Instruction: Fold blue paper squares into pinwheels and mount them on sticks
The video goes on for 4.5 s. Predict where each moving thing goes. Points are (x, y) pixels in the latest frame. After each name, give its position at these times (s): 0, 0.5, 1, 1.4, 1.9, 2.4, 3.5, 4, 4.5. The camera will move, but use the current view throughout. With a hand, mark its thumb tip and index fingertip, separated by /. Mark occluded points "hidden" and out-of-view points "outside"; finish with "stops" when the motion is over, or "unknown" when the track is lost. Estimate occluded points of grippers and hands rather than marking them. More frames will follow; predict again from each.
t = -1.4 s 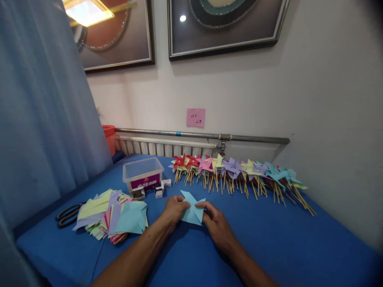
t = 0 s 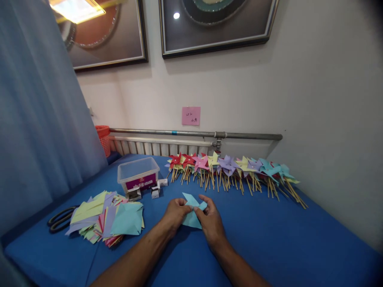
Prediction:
light blue paper pinwheel: (193, 210) (193, 211) (192, 211) (192, 212) (192, 212) (185, 204) (189, 203) (190, 203) (192, 205)
left hand: (195, 208)/(189, 208) (194, 202)/(187, 208) (194, 209)/(187, 209) (196, 210)/(188, 209) (196, 211)/(187, 210) (186, 199)/(177, 199) (192, 203)/(187, 202) (193, 204)/(187, 203) (195, 206)/(191, 207)
right hand: (194, 205)/(197, 195) (196, 206)/(198, 196) (195, 207)/(196, 194) (195, 207)/(195, 195) (195, 206)/(196, 193) (193, 216)/(187, 204) (194, 205)/(196, 213) (194, 207)/(195, 215) (194, 201)/(195, 200)

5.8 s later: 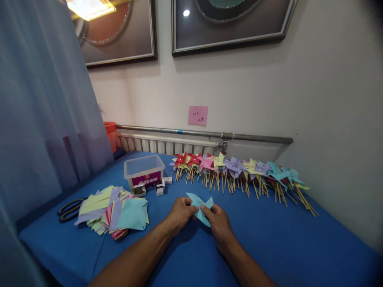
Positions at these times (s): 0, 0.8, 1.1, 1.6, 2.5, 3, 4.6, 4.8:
light blue paper pinwheel: (200, 208) (200, 207) (197, 212) (195, 221) (200, 207) stops
left hand: (199, 209)/(197, 210) (198, 203)/(194, 203) (195, 205)/(196, 202) (194, 207)/(195, 211) (157, 186)/(158, 187) (149, 194)/(152, 192) (150, 188)/(150, 187) (150, 189)/(151, 188)

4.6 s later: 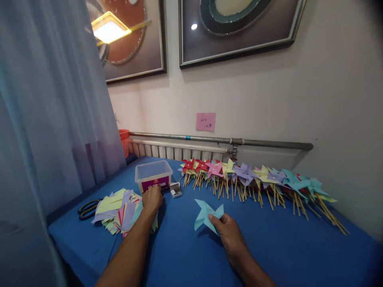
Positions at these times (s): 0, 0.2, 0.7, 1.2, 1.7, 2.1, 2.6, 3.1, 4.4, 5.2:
left hand: (158, 193)/(159, 192) (159, 194)/(159, 193) (159, 193)/(158, 190) (187, 212)/(188, 212) (185, 214)/(191, 217) (180, 213)/(185, 214) (177, 211)/(178, 214) (201, 207)/(199, 210) (207, 216)/(203, 218) (207, 215)/(203, 217)

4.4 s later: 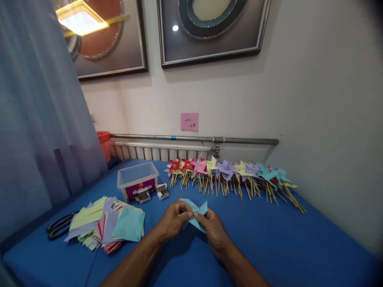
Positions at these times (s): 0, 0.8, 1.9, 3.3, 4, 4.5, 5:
light blue paper pinwheel: (196, 214) (195, 213) (195, 214) (192, 217) stops
left hand: (193, 214)/(189, 217) (193, 213)/(189, 216) (189, 214)/(190, 215) (195, 216)/(194, 216) (147, 169)/(147, 171) unknown
right hand: (193, 210)/(191, 209) (192, 211)/(192, 211) (191, 212)/(192, 213) (190, 214)/(191, 212) (190, 215)/(193, 216) (190, 217)/(192, 218) (191, 214)/(193, 215)

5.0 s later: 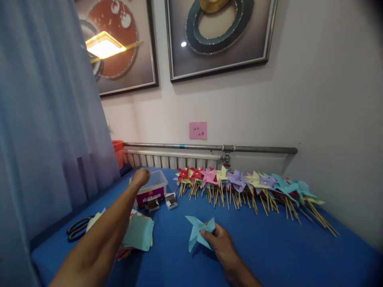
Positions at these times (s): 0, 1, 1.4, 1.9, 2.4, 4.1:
light blue paper pinwheel: (200, 232) (209, 224) (211, 223) stops
left hand: (153, 171)/(152, 173) (192, 228)/(199, 232) (195, 227)/(199, 231) (195, 227)/(199, 231) (196, 229)/(201, 233) (196, 231)/(202, 234)
right hand: (201, 227)/(203, 228) (208, 221)/(211, 220) stops

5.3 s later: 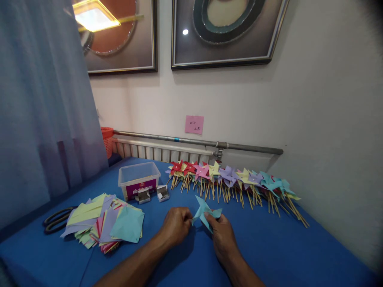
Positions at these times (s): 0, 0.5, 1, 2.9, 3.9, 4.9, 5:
light blue paper pinwheel: (205, 213) (205, 213) (205, 213) (212, 209) (198, 192) (188, 184) (187, 183)
thin wooden stick: (193, 218) (193, 219) (192, 219) (197, 221) (191, 213) (188, 211) (188, 210)
left hand: (187, 222)/(192, 224) (188, 221)/(193, 224) (187, 221)/(193, 223) (191, 226)/(194, 229) (193, 219)/(190, 221) (193, 211)/(187, 214) (193, 210)/(187, 213)
right hand: (204, 210)/(204, 209) (204, 211)/(204, 210) (204, 210)/(203, 209) (210, 207)/(212, 206) (210, 204)/(208, 204) (195, 217)/(197, 223) (192, 222)/(193, 228)

